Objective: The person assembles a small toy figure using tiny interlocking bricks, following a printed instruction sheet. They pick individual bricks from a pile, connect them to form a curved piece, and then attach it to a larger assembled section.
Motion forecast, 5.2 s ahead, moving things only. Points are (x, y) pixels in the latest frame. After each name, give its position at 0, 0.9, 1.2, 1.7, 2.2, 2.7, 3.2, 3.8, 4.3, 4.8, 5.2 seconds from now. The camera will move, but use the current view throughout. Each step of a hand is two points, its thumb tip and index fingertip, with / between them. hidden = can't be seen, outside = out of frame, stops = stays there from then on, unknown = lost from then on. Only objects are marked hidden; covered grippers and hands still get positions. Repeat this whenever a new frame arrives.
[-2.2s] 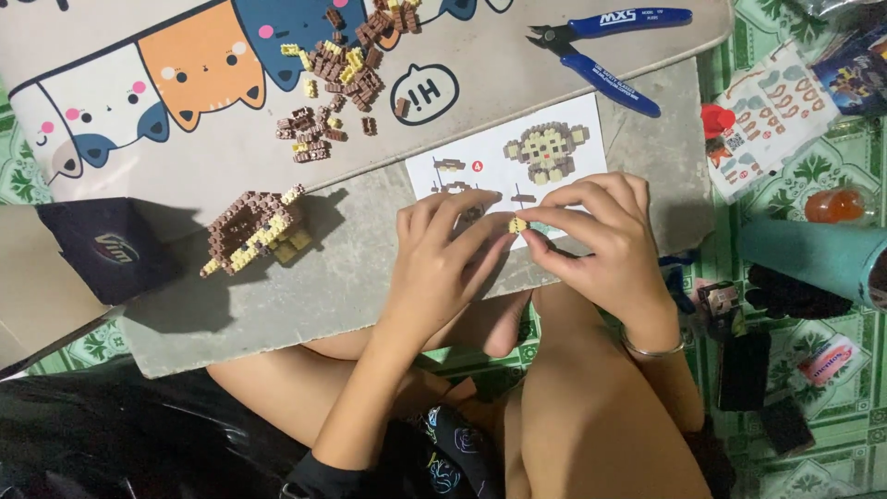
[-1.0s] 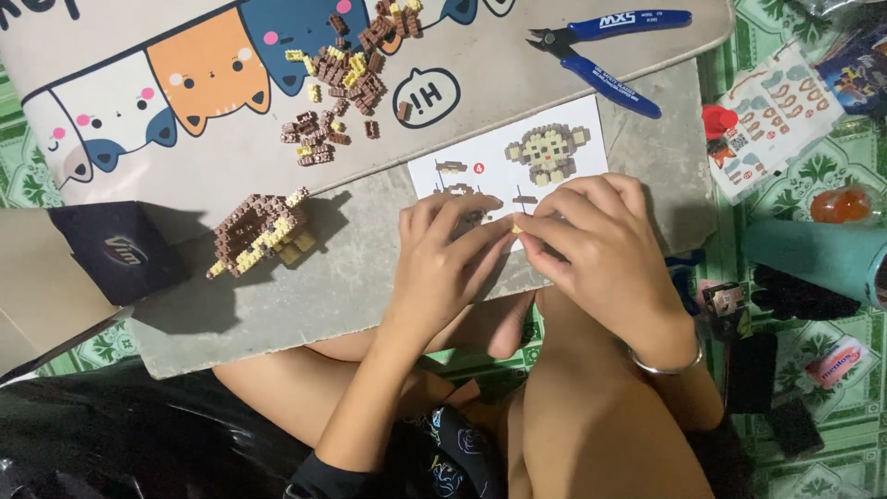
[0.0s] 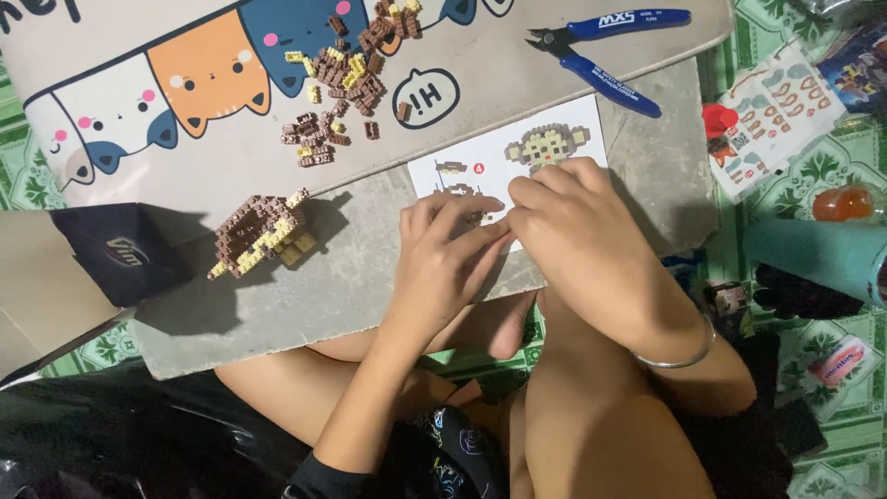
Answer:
flat yellow brick assembly: (521, 228) (524, 225) (524, 225) (524, 225) (530, 240) (534, 241) (533, 242) (533, 242) (532, 241) (508, 241) (499, 239)
small yellow brick: (294, 57) hidden hidden (577, 229) (554, 232) (540, 241) (538, 242) hidden hidden hidden hidden
left hand: (507, 245)/(506, 229) (297, 66)/(296, 46) (549, 275)/(553, 252) (506, 275)/(512, 254) (517, 257)/(525, 231) (520, 256)/(524, 236) (517, 255)/(525, 233) (517, 259)/(527, 235) (516, 255)/(523, 234) (499, 257)/(491, 234) (494, 252)/(484, 232)
right hand: (528, 233)/(524, 231) (551, 234)/(552, 191) (556, 275)/(557, 256) (577, 235)/(572, 216) (554, 239)/(551, 221) (542, 247)/(535, 234) (541, 246)/(534, 234) (544, 245)/(535, 246) (546, 237)/(537, 225) (427, 114)/(398, 88) (344, 100)/(330, 104)

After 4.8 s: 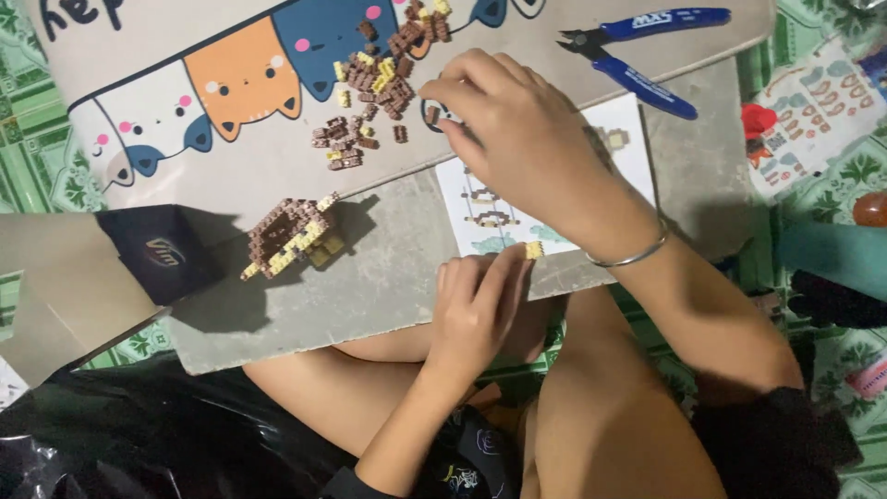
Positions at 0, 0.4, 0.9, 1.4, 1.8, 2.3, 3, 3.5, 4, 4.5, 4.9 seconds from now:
small brown brick: hidden hidden hidden hidden hidden (318, 102) hidden hidden hidden (549, 203) (547, 236)
pile of brown and yellow bricks: (376, 83) (376, 83) (376, 83) (352, 101) (434, 68) (445, 75) (467, 90) stops
left hand: (524, 264)/(517, 242) (519, 260)/(509, 239) (516, 258)/(505, 237) (513, 258)/(502, 237) (511, 265)/(500, 237) (514, 260)/(506, 235) (516, 260)/(508, 234) (516, 262)/(508, 236) (521, 261)/(517, 243) (523, 259)/(522, 239) (531, 281)/(541, 271)
right hand: (455, 121)/(427, 95) (372, 106)/(358, 110) (406, 105)/(399, 97) (314, 146)/(291, 56) (334, 105)/(291, 58) (424, 104)/(395, 92) (355, 100)/(344, 100) (377, 115)/(374, 104) (560, 203)/(550, 201) (560, 209)/(560, 211) (561, 277)/(565, 253)

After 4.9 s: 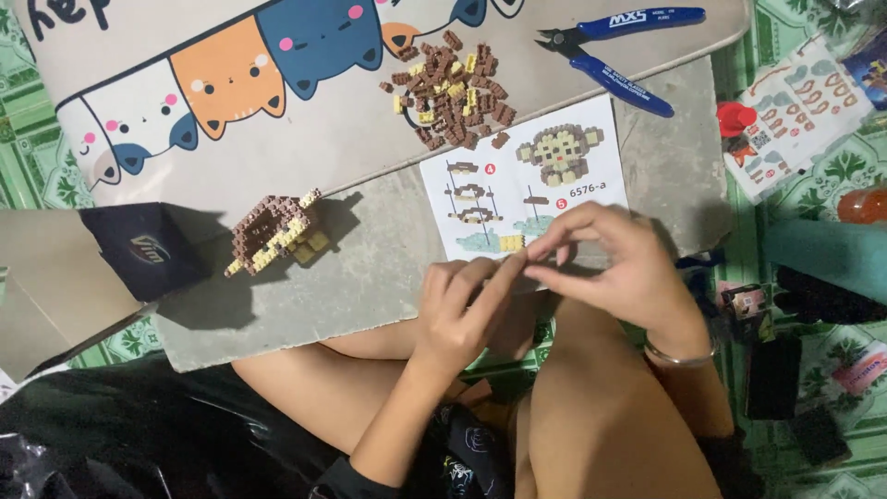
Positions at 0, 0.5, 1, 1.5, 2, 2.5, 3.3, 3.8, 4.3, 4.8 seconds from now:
small brown brick: (524, 230) (522, 270) (545, 248) (537, 240) hidden hidden hidden hidden hidden hidden
pile of brown and yellow bricks: (449, 93) (449, 93) (449, 93) (449, 93) (449, 93) (449, 93) (417, 98) (439, 89) (436, 84) (444, 87)
left hand: (510, 274)/(520, 264) (509, 283)/(520, 270) (474, 263)/(474, 255) (466, 261)/(464, 242) (423, 241)/(422, 223) (405, 167)/(395, 133) (412, 186)/(396, 138) (440, 164)/(393, 104) (445, 157)/(349, 104) (451, 160)/(354, 103)
right hand: (539, 270)/(542, 246) (529, 278)/(525, 269) (552, 255)/(549, 245) (544, 243)/(541, 236) (556, 219)/(550, 211) (518, 105)/(493, 64) (494, 134)/(465, 61) (521, 116)/(489, 43) (552, 106)/(522, 56) (511, 134)/(494, 69)

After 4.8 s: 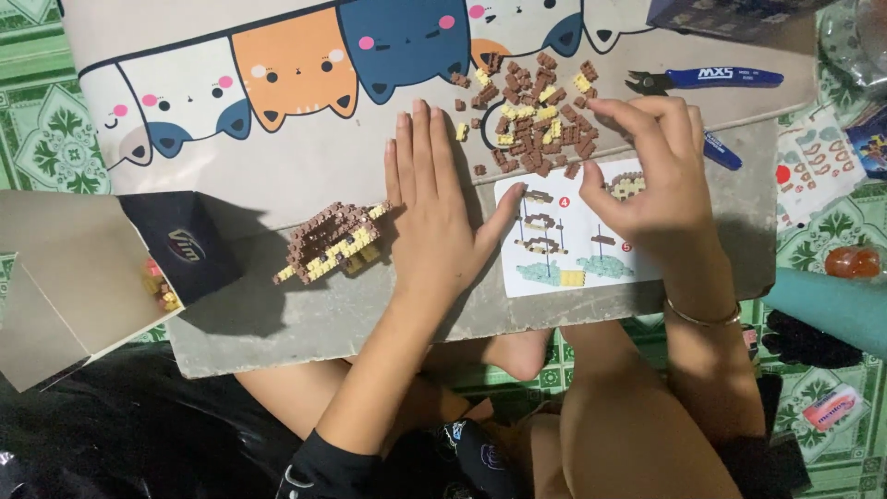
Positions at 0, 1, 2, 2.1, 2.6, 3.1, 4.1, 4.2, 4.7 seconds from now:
printed instruction sheet: (589, 226) (589, 226) (589, 226) (589, 226) (589, 226) (589, 226) (589, 226) (589, 226) (580, 204)
left hand: (520, 187)/(432, 116) (514, 181)/(440, 112) (519, 187)/(443, 114) (519, 190)/(441, 113) (520, 193)/(439, 116) (321, 311)/(311, 318) (314, 272)/(319, 269) (316, 274)/(325, 271) (605, 335)/(609, 268)
right hand: (591, 170)/(593, 104) (597, 147)/(609, 100) (652, 160)/(660, 124) (639, 211)/(647, 173) (643, 237)/(642, 205) (625, 243)/(618, 227) (550, 293)/(553, 265) (550, 288)/(551, 270) (614, 189)/(637, 147)

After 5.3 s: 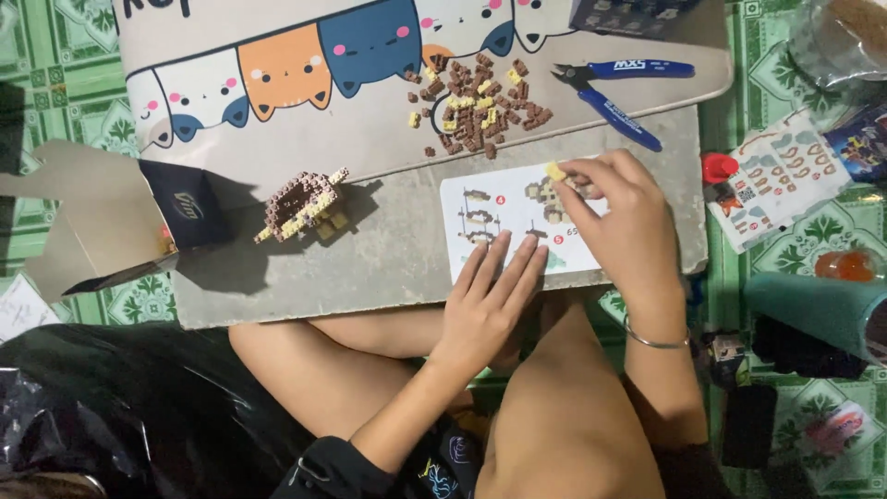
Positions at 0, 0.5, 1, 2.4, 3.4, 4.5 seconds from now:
printed instruction sheet: (527, 222) (476, 275) (492, 267) (471, 265) (514, 253) (520, 217)
flat yellow brick assembly: (556, 172) (571, 160) (571, 160) (571, 160) (571, 160) (560, 151)
left hand: (537, 274)/(550, 245) (470, 324)/(454, 306) (484, 316)/(481, 267) (463, 308)/(466, 263) (530, 316)/(495, 257) (570, 294)/(541, 222)
right hand: (559, 189)/(562, 169) (665, 223)/(643, 188) (602, 273)/(607, 229) (601, 266)/(594, 222) (604, 253)/(645, 191) (566, 168)/(561, 142)

